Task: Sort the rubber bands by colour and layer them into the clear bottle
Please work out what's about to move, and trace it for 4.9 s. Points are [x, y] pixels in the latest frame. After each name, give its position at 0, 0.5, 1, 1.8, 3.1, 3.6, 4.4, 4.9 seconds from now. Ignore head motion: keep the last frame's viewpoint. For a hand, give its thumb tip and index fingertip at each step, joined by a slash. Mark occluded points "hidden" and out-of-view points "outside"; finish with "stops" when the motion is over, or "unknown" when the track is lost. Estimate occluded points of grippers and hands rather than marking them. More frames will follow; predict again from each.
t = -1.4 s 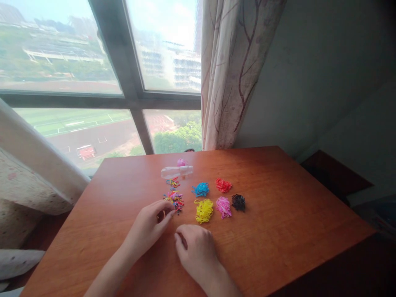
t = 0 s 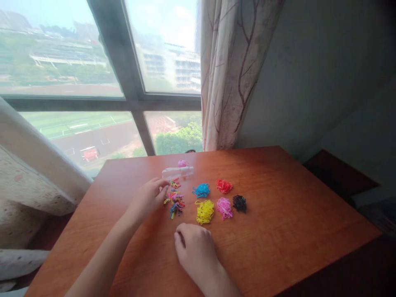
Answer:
black rubber band: hidden hidden [177, 207] [243, 207] [246, 204] hidden hidden hidden
yellow rubber band: hidden hidden hidden hidden hidden hidden [171, 213] [189, 214]
left hand: [169, 187]/[171, 188] [165, 205]/[165, 209] [164, 206]/[164, 211] [162, 204]/[163, 205] [165, 207]/[167, 210] [167, 212]/[163, 218] [166, 215]/[166, 219] [182, 212]/[183, 218]
right hand: [181, 235]/[178, 240] [186, 213]/[184, 215] [180, 210]/[179, 211] [244, 210]/[246, 212] [250, 207]/[249, 204] [199, 222]/[194, 223] [188, 236]/[183, 239] [189, 236]/[183, 240]

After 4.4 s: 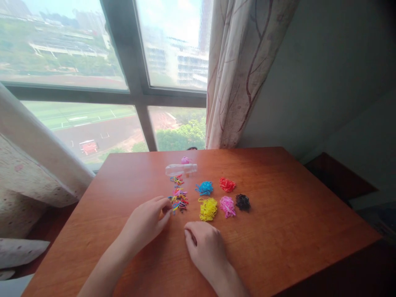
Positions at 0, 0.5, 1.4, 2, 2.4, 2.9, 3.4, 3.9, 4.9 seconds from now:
yellow rubber band: [174, 210] [193, 211] [192, 212] hidden hidden hidden hidden hidden hidden
black rubber band: hidden [197, 212] [198, 224] [226, 225] [252, 210] [250, 205] hidden hidden hidden
red rubber band: hidden hidden hidden hidden hidden hidden hidden [185, 206] [231, 184]
left hand: [169, 211]/[169, 215] [186, 209]/[186, 214] [184, 212]/[186, 217] [190, 207]/[193, 209] [178, 211]/[182, 211] [176, 209]/[179, 210] [170, 206]/[173, 205] [169, 209]/[172, 210] [169, 210]/[173, 212]
right hand: [191, 232]/[185, 236] [192, 233]/[186, 236] [203, 228]/[197, 228] [230, 227]/[225, 228] [256, 212]/[253, 211] [255, 208]/[251, 204] [222, 212]/[216, 212] [190, 211]/[188, 211] [233, 184]/[232, 187]

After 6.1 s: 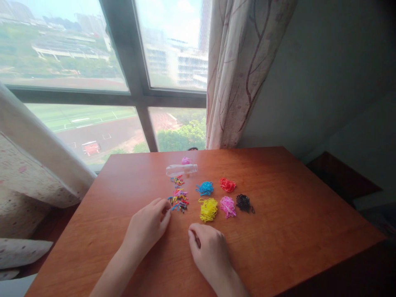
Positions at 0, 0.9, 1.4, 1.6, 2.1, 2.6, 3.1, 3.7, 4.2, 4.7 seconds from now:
blue rubber band: [173, 208] [204, 183] hidden hidden hidden hidden hidden hidden hidden hidden
black rubber band: hidden hidden hidden hidden [185, 205] [182, 205] [181, 207] [235, 210] [252, 207] hidden
left hand: [168, 211]/[169, 213] [199, 185]/[201, 186] [169, 200]/[169, 204] [168, 203]/[168, 207] [166, 206]/[168, 209] [168, 207]/[172, 206] [175, 209]/[178, 212] [174, 209]/[177, 212] [176, 210]/[177, 214] [179, 211]/[180, 216]
right hand: [195, 233]/[191, 240] [195, 235]/[190, 239] [193, 233]/[189, 238] [191, 226]/[187, 228] [189, 207]/[189, 211] [187, 208]/[185, 210] [186, 210]/[184, 213] [237, 214]/[236, 215] [256, 209]/[254, 212] [256, 211]/[253, 212]

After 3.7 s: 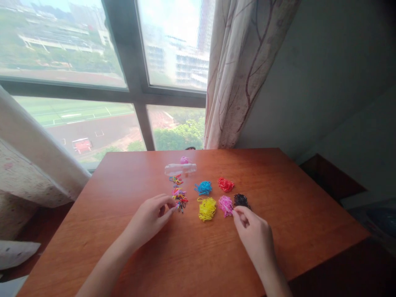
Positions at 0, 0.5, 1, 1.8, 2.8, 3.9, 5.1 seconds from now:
black rubber band: [233, 210] [249, 207] hidden hidden hidden hidden hidden
pink rubber band: hidden [180, 207] [183, 209] [229, 199] [230, 199] hidden hidden
black rubber band: hidden hidden hidden hidden hidden [182, 212] [250, 209]
left hand: [173, 208]/[176, 211] [175, 210]/[176, 213] [179, 210]/[179, 215] [224, 202]/[224, 204] [224, 201]/[225, 205] [166, 206]/[168, 209] [169, 207]/[170, 211]
right hand: [235, 213]/[234, 214] [253, 209]/[251, 211] [253, 210]/[250, 211] [226, 231]/[220, 232] [225, 231]/[219, 232] [185, 215]/[185, 216] [256, 213]/[254, 215]

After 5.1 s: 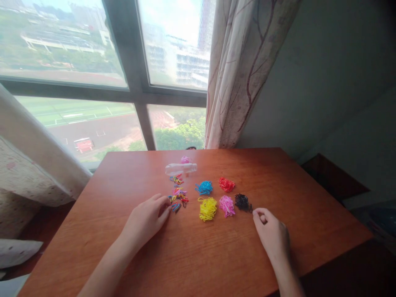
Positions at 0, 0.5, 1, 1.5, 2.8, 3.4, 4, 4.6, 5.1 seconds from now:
red rubber band: hidden hidden hidden [174, 205] [220, 175] hidden hidden hidden hidden
blue rubber band: hidden hidden hidden hidden hidden [175, 206] [175, 206] [176, 206] [202, 189]
left hand: [170, 207]/[170, 211] [170, 207]/[170, 212] [168, 208]/[170, 211] [171, 208]/[173, 210] [221, 175]/[219, 169] [168, 198]/[169, 197] [166, 204]/[166, 208] stops
right hand: [256, 213]/[255, 215] [255, 211]/[252, 212] [246, 213]/[243, 214] [202, 228]/[198, 235] [199, 235]/[194, 241] [194, 218]/[190, 223] [180, 213]/[182, 212] [182, 208]/[180, 209] [201, 190]/[200, 192]

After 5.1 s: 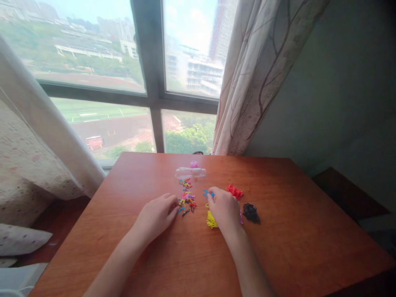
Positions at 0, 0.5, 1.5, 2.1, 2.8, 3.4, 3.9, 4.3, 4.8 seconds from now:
black rubber band: [185, 213] [185, 213] [185, 213] [185, 216] [262, 214] [258, 217] hidden hidden hidden
blue rubber band: [181, 210] [181, 210] [181, 210] [181, 210] [181, 210] [181, 210] [181, 210] [184, 206] [210, 189]
left hand: [177, 207]/[176, 211] [178, 207]/[177, 211] [176, 208]/[176, 212] [177, 208]/[176, 212] [178, 211]/[177, 213] [177, 211]/[178, 214] [177, 209]/[177, 215] [183, 208]/[184, 213] [209, 190]/[208, 193]
right hand: [209, 195]/[208, 197] [213, 194]/[212, 197] [198, 221]/[194, 222] [193, 219]/[190, 220] [265, 220]/[264, 222] [265, 218]/[261, 219] [218, 229]/[213, 234] [206, 238]/[201, 245] [206, 240]/[200, 245]

